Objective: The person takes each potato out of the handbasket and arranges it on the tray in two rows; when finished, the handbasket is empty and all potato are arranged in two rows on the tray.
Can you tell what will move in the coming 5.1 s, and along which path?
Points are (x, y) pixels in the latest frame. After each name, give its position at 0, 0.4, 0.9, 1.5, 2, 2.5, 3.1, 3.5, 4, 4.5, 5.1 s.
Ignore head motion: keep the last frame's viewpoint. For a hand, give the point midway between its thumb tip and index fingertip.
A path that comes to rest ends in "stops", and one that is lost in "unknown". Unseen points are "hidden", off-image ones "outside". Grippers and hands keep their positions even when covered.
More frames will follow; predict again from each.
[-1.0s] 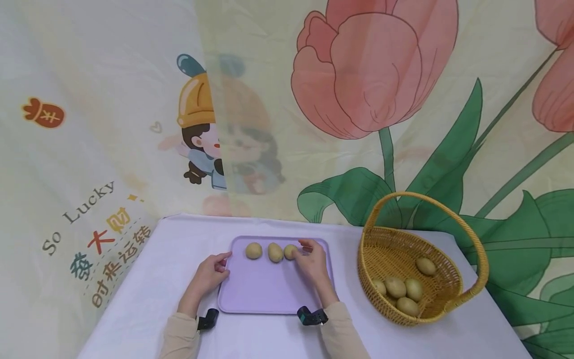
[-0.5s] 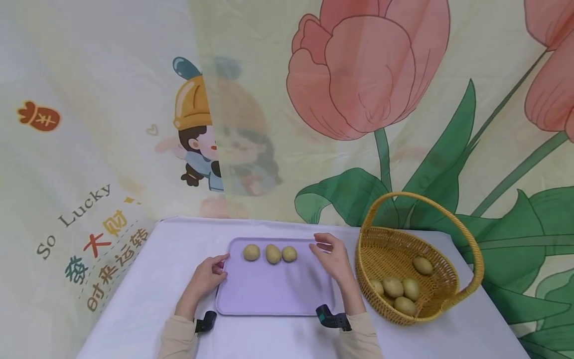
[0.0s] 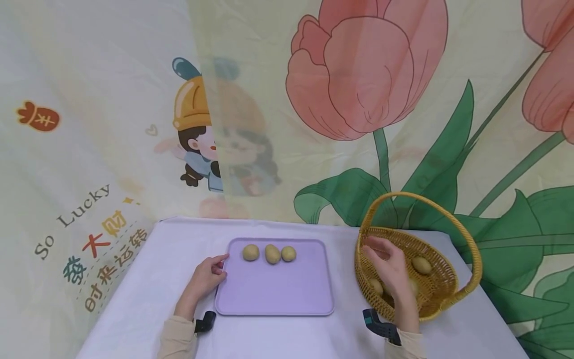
yellow-brown potato: (391, 287) (391, 287) (391, 287) (389, 285) (387, 278) (387, 272) (388, 264) (378, 256) (359, 247) (336, 245) (320, 249)
right hand: (366, 245) (388, 258) (393, 269) (390, 277) (388, 278) (390, 273) (391, 266) (380, 256) (359, 248) (337, 244) (321, 249)

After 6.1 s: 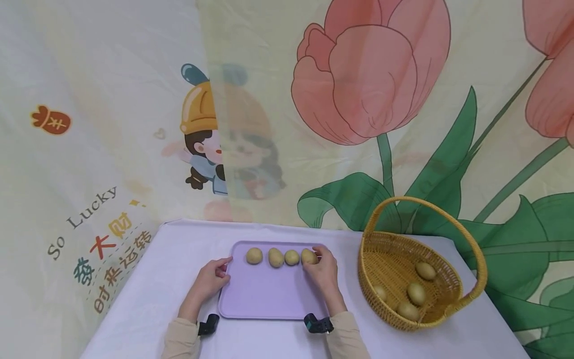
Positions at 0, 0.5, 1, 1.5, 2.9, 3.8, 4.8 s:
right hand: (308, 258) (307, 258) (306, 258) (310, 256) (377, 260) (376, 282) (380, 274)

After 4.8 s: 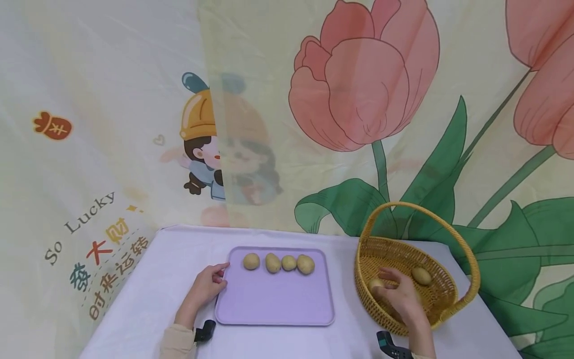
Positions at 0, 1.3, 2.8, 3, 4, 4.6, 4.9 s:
yellow-brown potato: (377, 287) (322, 270) (260, 290) (256, 293) (249, 295) stops
right hand: (376, 279) (319, 264) (257, 288) (251, 291) (243, 293) (246, 291) (248, 289)

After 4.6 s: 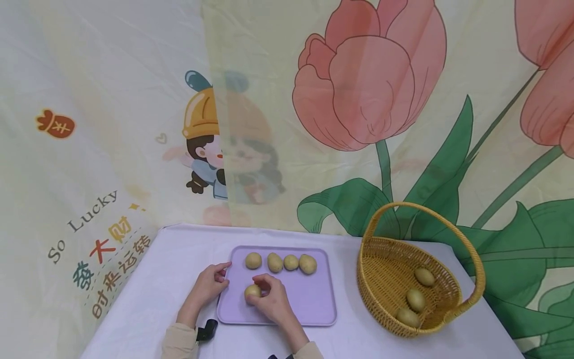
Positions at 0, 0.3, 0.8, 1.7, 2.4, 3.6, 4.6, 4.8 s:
yellow-green oval potato: (415, 299) (415, 299) (415, 299) (415, 299) (415, 299) (415, 299) (403, 297) (397, 294)
right hand: (248, 290) (250, 289) (256, 284) (288, 270) (362, 256) (419, 271) (403, 283) (400, 284)

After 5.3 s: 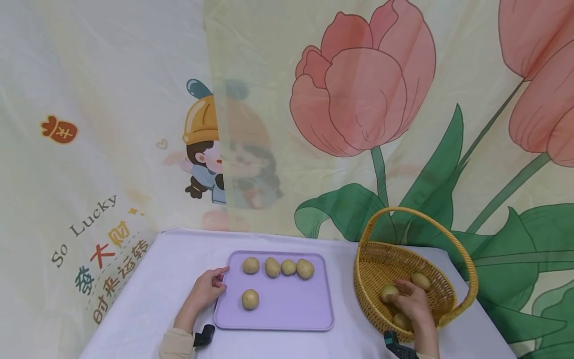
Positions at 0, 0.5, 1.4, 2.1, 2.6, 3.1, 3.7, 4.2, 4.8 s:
yellow-green oval potato: (389, 294) (391, 291) (374, 276) (337, 277) (297, 284) (277, 291) (273, 294) stops
right hand: (392, 290) (393, 287) (377, 273) (338, 275) (298, 282) (277, 289) (272, 292) stops

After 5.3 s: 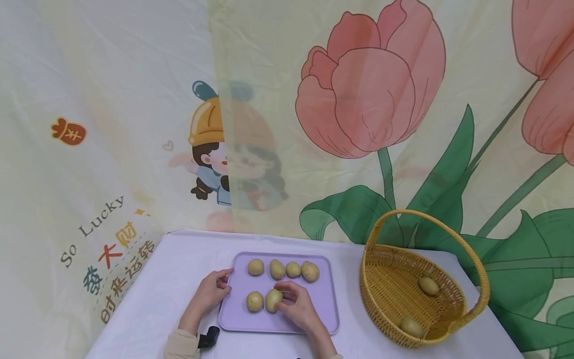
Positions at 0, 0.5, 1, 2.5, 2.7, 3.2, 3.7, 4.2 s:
right hand: (274, 295) (280, 288) (290, 282) (334, 264) (342, 263) (366, 267) (385, 272) (400, 278)

